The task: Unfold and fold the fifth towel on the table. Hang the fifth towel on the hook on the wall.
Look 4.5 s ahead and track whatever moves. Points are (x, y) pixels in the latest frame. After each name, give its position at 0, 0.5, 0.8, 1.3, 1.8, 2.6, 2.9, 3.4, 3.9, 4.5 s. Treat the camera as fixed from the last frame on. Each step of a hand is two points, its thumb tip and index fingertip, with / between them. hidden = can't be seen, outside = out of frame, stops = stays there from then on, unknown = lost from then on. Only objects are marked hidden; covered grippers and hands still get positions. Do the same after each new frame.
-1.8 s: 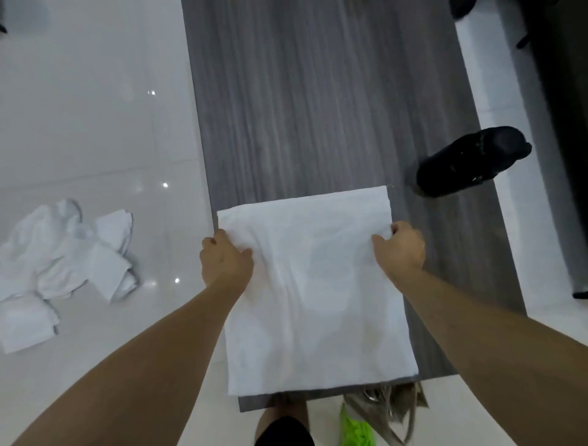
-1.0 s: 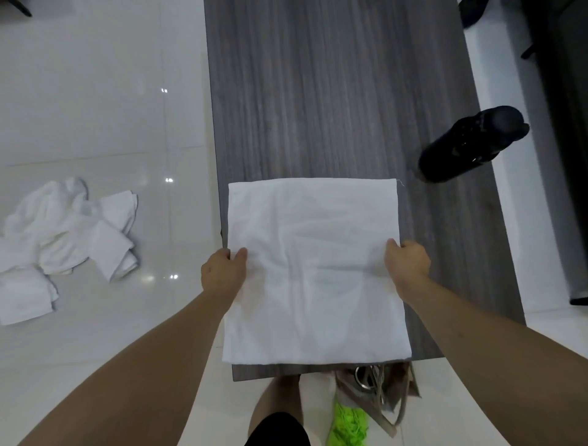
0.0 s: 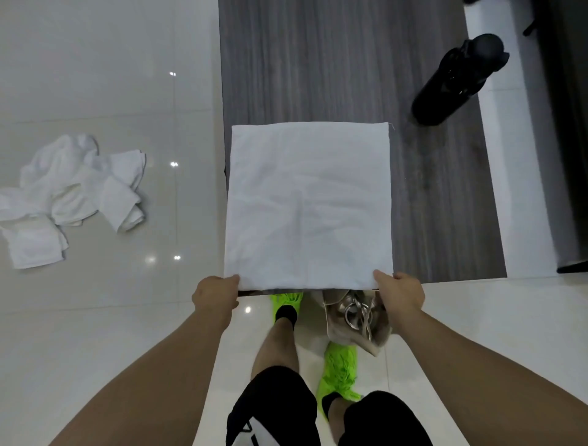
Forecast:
white towel: (310, 206) (311, 220) (312, 215) (309, 198) (310, 188) hidden hidden hidden hidden hidden
left hand: (235, 277)/(234, 289) (229, 292)/(244, 281) (258, 272)/(267, 254) (262, 248)/(264, 241) (261, 224)/(258, 197) unknown
right hand: (376, 271)/(379, 286) (391, 288)/(395, 266) (381, 271)/(376, 254) (329, 272)/(308, 240) (312, 253)/(311, 250) unknown

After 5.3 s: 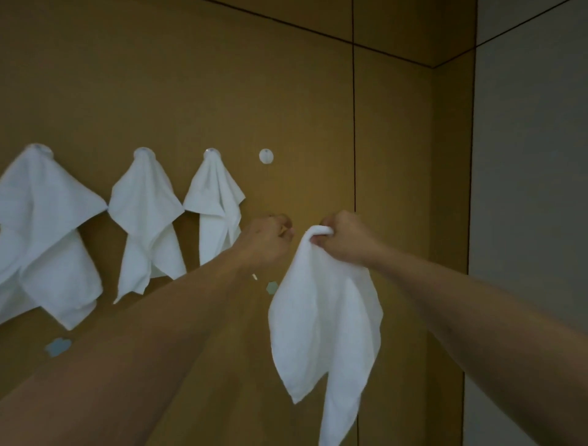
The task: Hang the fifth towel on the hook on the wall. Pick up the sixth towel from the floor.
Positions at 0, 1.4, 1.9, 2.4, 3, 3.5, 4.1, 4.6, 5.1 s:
white towel: (326, 322) (278, 228) (274, 209) (270, 217) (269, 220) (268, 223) (270, 221) (270, 221) hidden
left hand: (292, 227)/(291, 227) (272, 169)/(271, 177) (260, 145)/(256, 149) (262, 158)/(264, 156) (265, 162)/(260, 173) (266, 172)/(260, 168) (255, 196)/(246, 186) (125, 302)/(103, 289) unknown
right hand: (316, 235)/(325, 244) (283, 175)/(287, 179) (278, 150)/(281, 155) (274, 156)/(275, 154) (275, 165)/(271, 171) (282, 179)/(284, 175) (266, 204)/(262, 187) (148, 304)/(134, 276) unknown

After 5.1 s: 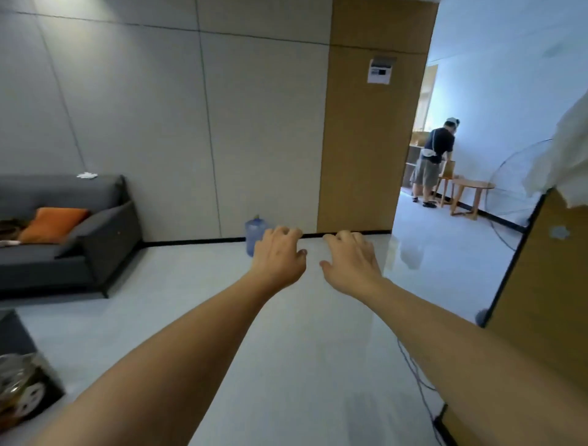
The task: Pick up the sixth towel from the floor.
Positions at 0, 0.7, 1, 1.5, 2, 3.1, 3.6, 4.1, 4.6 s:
left hand: (303, 248)/(299, 233) outside outside unknown
right hand: (320, 259)/(326, 237) outside outside outside outside outside outside unknown

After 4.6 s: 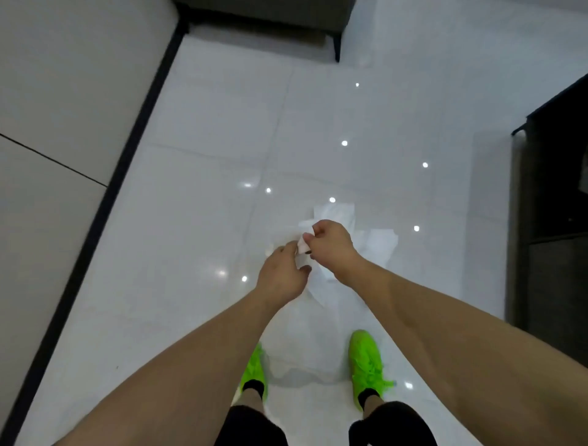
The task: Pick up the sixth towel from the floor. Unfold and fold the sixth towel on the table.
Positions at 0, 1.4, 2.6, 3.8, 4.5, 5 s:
white towel: (318, 274) (561, 386) outside outside outside outside

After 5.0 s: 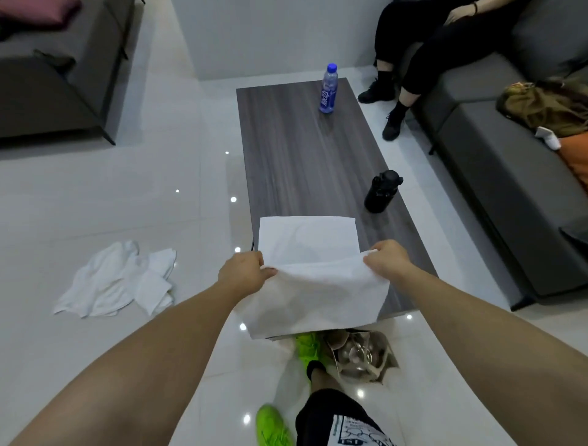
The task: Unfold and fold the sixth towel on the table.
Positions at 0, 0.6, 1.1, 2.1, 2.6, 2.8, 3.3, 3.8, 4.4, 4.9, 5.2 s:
white towel: (312, 278) (313, 253) (314, 261) (311, 250) (310, 244) (310, 244) (309, 249) (310, 248) (307, 248) (309, 243) (311, 238)
left hand: (274, 266)/(260, 269) (266, 220)/(272, 219) (271, 217)/(270, 215) (269, 200)/(264, 205) (273, 192)/(269, 198) (282, 194)/(276, 191) (292, 207)/(290, 205) (296, 195)/(291, 197) (286, 199)/(286, 196) (288, 194)/(284, 193) (295, 201)/(289, 195)
right hand: (373, 259)/(371, 263) (356, 226)/(350, 227) (351, 218)/(353, 221) (361, 210)/(362, 217) (361, 211)/(364, 219) (353, 212)/(364, 213) (334, 218)/(336, 215) (344, 213)/(344, 214) (349, 222)/(352, 212) (354, 212)/(355, 214) (343, 210)/(347, 214)

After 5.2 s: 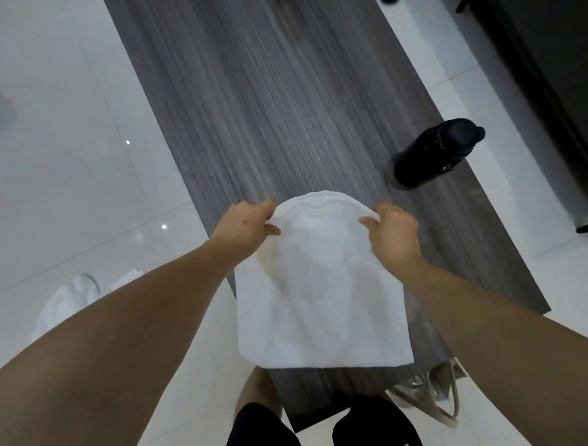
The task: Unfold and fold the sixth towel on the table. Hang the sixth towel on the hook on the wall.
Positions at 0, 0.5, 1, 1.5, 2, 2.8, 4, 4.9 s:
white towel: (322, 283) (321, 279) (314, 261) (312, 257) (314, 290) hidden hidden hidden
left hand: (278, 225)/(264, 218) (231, 209)/(236, 202) (274, 300)/(270, 287) (291, 354)/(292, 350) (285, 356)/(291, 337) unknown
right hand: (367, 215)/(374, 220) (392, 191)/(397, 197) (364, 295)/(361, 285) (353, 351)/(349, 346) (354, 345)/(343, 328) unknown

